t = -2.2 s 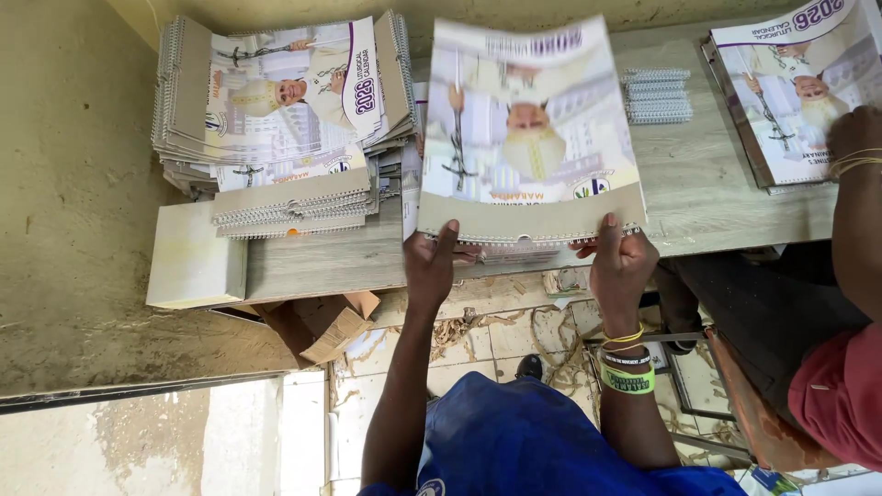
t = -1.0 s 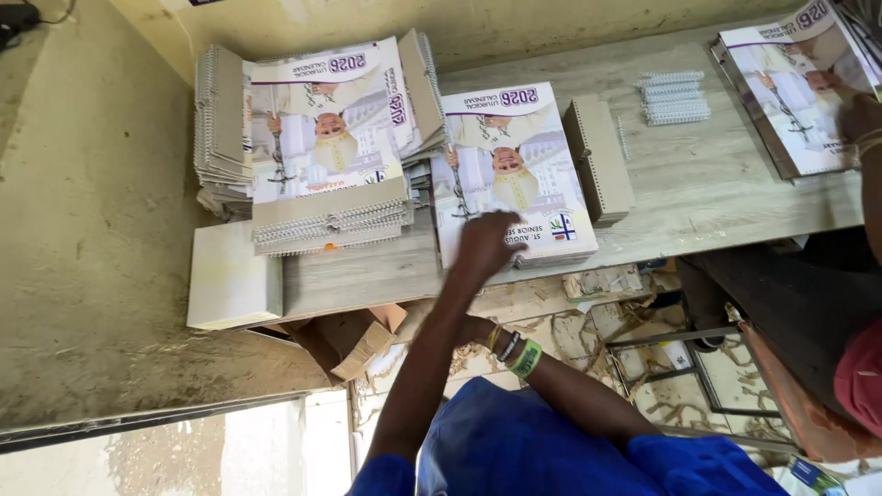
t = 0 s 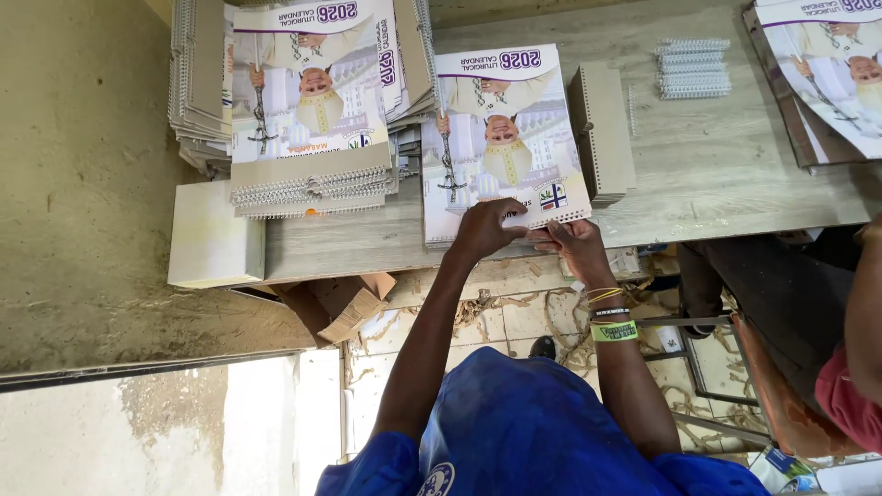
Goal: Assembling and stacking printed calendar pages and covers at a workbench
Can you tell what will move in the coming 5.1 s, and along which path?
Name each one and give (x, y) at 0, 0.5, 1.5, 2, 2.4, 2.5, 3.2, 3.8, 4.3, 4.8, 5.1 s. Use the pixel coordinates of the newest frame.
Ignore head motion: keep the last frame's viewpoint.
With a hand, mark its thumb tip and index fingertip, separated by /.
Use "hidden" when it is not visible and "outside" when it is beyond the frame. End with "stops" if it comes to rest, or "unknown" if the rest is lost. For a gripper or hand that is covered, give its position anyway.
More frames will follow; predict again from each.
2026 calendar page set: (502, 143) (499, 143) (560, 171) (552, 112) (556, 142) (545, 166) (503, 166) (510, 162) stops
punched grey cardboard header strip: hidden hidden hidden hidden hidden hidden hidden hidden hidden (612, 125) (572, 173)
left hand: (526, 232)/(524, 211) (508, 197)/(513, 195) (456, 182)/(444, 161) (448, 161)/(457, 151) (469, 183)/(471, 195) (468, 194)/(465, 200) (439, 243)/(444, 245) (443, 243)/(449, 247) stops
right hand: (547, 225)/(543, 221) (544, 230)/(541, 245) (652, 180)/(646, 147) (637, 161)/(626, 150) (629, 186)/(615, 196) (614, 200)/(604, 203) (610, 183)/(606, 163) (607, 192)/(606, 170) (604, 194)/(606, 171) (627, 166)/(615, 162) (631, 193)/(607, 186)

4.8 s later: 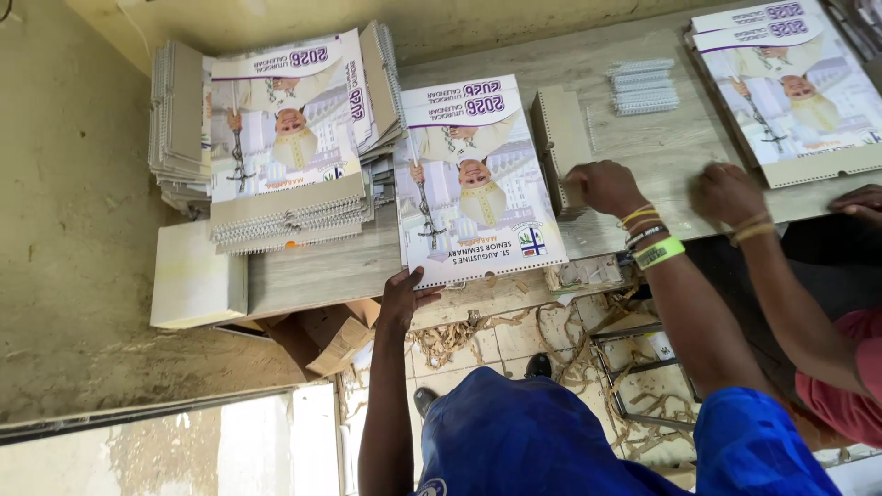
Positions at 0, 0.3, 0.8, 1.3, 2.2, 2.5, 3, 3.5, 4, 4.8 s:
punched grey cardboard header strip: (565, 145) (528, 192) (498, 249) (497, 258) (496, 256) (497, 262) (499, 256) (496, 254) stops
white wire binding coil: hidden hidden hidden hidden hidden (556, 220) (461, 289) (452, 285) stops
left hand: (421, 266)/(427, 269) (420, 270)/(426, 271) (422, 271)/(434, 274) (428, 282)/(435, 282) (425, 282)/(429, 284) (428, 284)/(433, 283) (428, 281)/(435, 279) (436, 284)/(436, 275) (438, 287)/(435, 278) (436, 277)/(436, 290)
right hand: (584, 182)/(573, 178) (584, 206)/(562, 201) (579, 244)/(571, 238) (572, 246)/(560, 240) (586, 135)/(598, 133) (557, 192)/(558, 213) (446, 289)/(444, 288) (435, 288)/(448, 280) (457, 278)/(459, 292) (482, 264)/(480, 281)

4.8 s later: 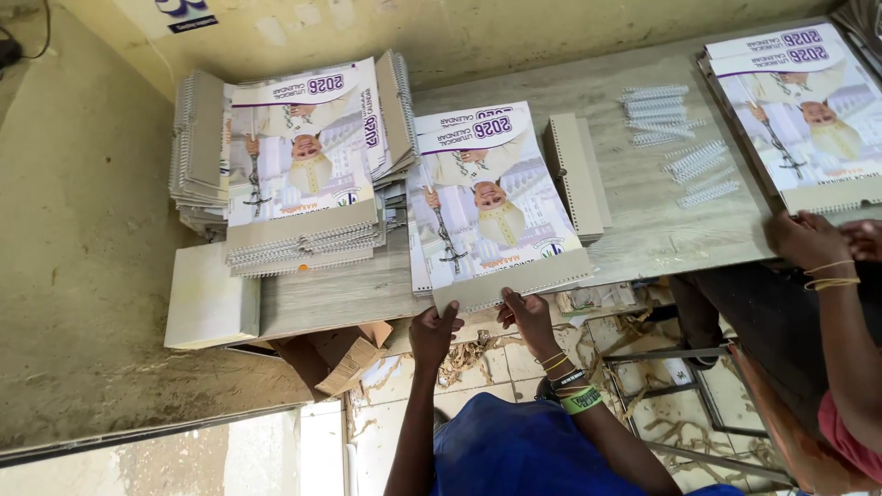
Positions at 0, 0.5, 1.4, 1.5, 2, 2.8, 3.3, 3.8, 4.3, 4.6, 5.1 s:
white wire binding coil: hidden hidden (649, 205) (651, 206) (657, 179) (617, 201) stops
white wire binding coil: hidden hidden hidden hidden hidden (650, 200) (612, 245) (550, 296) stops
left hand: (457, 303)/(456, 315) (471, 305)/(475, 307) (467, 308)/(471, 311) (467, 308)/(471, 311) (468, 308)/(472, 308) (464, 308)/(468, 308) (484, 301)/(495, 301) (506, 286)/(512, 301) (502, 285)/(508, 299) (502, 285)/(508, 298) (515, 298)/(517, 300)
right hand: (502, 290)/(500, 307) (554, 296)/(557, 316) (648, 219)/(657, 207) (650, 215)/(655, 201) (655, 184)/(654, 182) (646, 192)/(666, 205) (619, 226)/(614, 236) (538, 297)/(532, 295) (531, 298)/(522, 298) (531, 297)/(524, 296) (552, 278)/(570, 280)

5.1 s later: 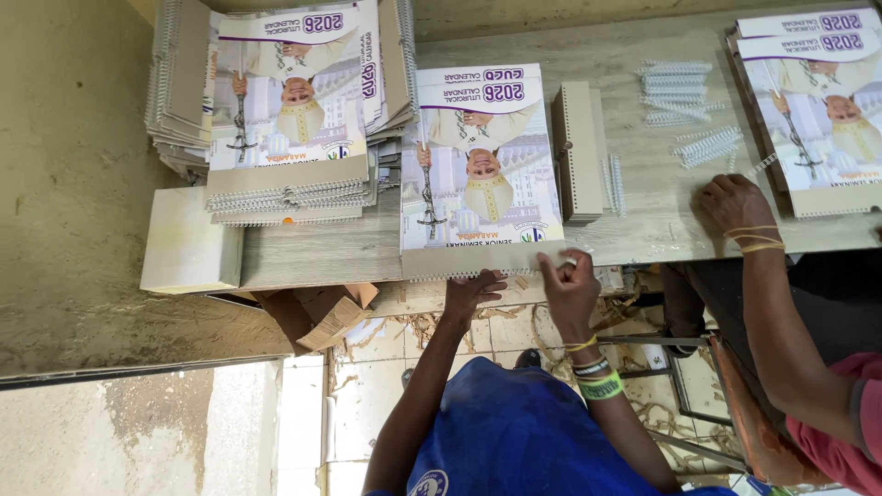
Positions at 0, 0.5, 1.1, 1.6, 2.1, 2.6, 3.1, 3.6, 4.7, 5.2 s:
2026 calendar page set: (481, 175) (480, 174) (483, 172) (516, 160) (258, 49) (279, 98) stops
2026 calendar page set: (478, 74) (478, 74) (478, 74) (478, 74) (478, 74) (478, 74) (474, 159) (472, 158) (471, 161) (460, 143)
punched grey cardboard header strip: (484, 259) (483, 257) (487, 256) (509, 264) (267, 147) (277, 170) stops
white wire binding coil: (441, 277) (438, 276) (443, 275) (456, 276) (223, 167) (237, 187) stops
white wire binding coil: (526, 273) (527, 270) (529, 268) (558, 288) (320, 159) (321, 181) stops
left hand: (496, 272)/(498, 274) (500, 269)/(496, 274) (502, 268)/(501, 269) (450, 271)/(445, 264) (224, 153)/(223, 172) (397, 209)/(390, 207) (496, 241)/(493, 238) (492, 244)/(491, 244) (479, 225)/(484, 227) (461, 195)/(470, 181)
right hand: (534, 255)/(553, 259) (519, 259)/(515, 276) (555, 247)/(540, 271) (565, 273)/(541, 301) (329, 143)/(318, 169) (363, 274)/(363, 290) (488, 285)/(480, 290) (521, 259)/(510, 264) (507, 252)/(502, 262) (538, 213)/(515, 203)

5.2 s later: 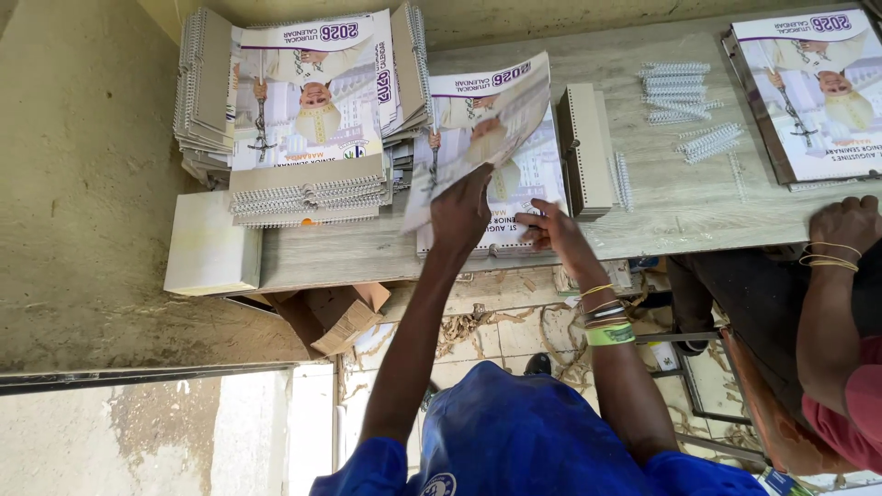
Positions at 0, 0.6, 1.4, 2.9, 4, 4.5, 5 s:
2026 calendar page set: (482, 141) (562, 215) (549, 120) (534, 173) (503, 171) (501, 170) (508, 166)
punched grey cardboard header strip: hidden hidden hidden (604, 140) (590, 143) (526, 209) (522, 249)
left hand: (486, 189)/(495, 175) (463, 225)/(441, 206) (406, 157)/(421, 163) (438, 245)/(443, 252) (433, 258)/(440, 263) (438, 261)/(445, 265) (440, 264)/(452, 269)
right hand: (560, 204)/(535, 198) (614, 211)/(607, 195) (618, 164)/(617, 142) (576, 209)/(571, 213) (597, 205)/(590, 191) (607, 228)/(589, 216) (607, 239)/(598, 232)

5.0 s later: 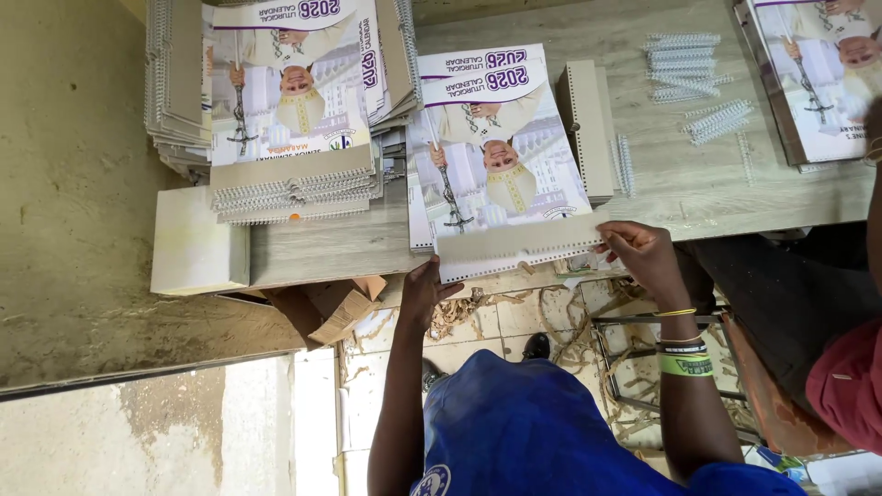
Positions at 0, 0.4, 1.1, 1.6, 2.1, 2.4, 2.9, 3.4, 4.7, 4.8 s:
white wire binding coil: (624, 164) (624, 164) (624, 164) (634, 138) (689, 159) (687, 160) (644, 171) (658, 150) (632, 129) (632, 129)
left hand: (436, 258)/(449, 262) (441, 262)/(451, 263) (441, 265)/(449, 266) (439, 267)/(445, 267) (439, 268)/(448, 266) (438, 269)/(445, 266) (443, 267)/(451, 269) (447, 265)/(454, 267) (454, 269)/(461, 266) (454, 268)/(461, 266)
right hand: (610, 235)/(600, 227) (602, 236)/(593, 228) (651, 170)/(655, 167) (647, 151)/(651, 143) (685, 166)/(689, 163) (694, 172)/(699, 161) (644, 162)/(650, 161) (658, 146)/(669, 142) (668, 195)/(674, 196) (647, 191)/(653, 182)

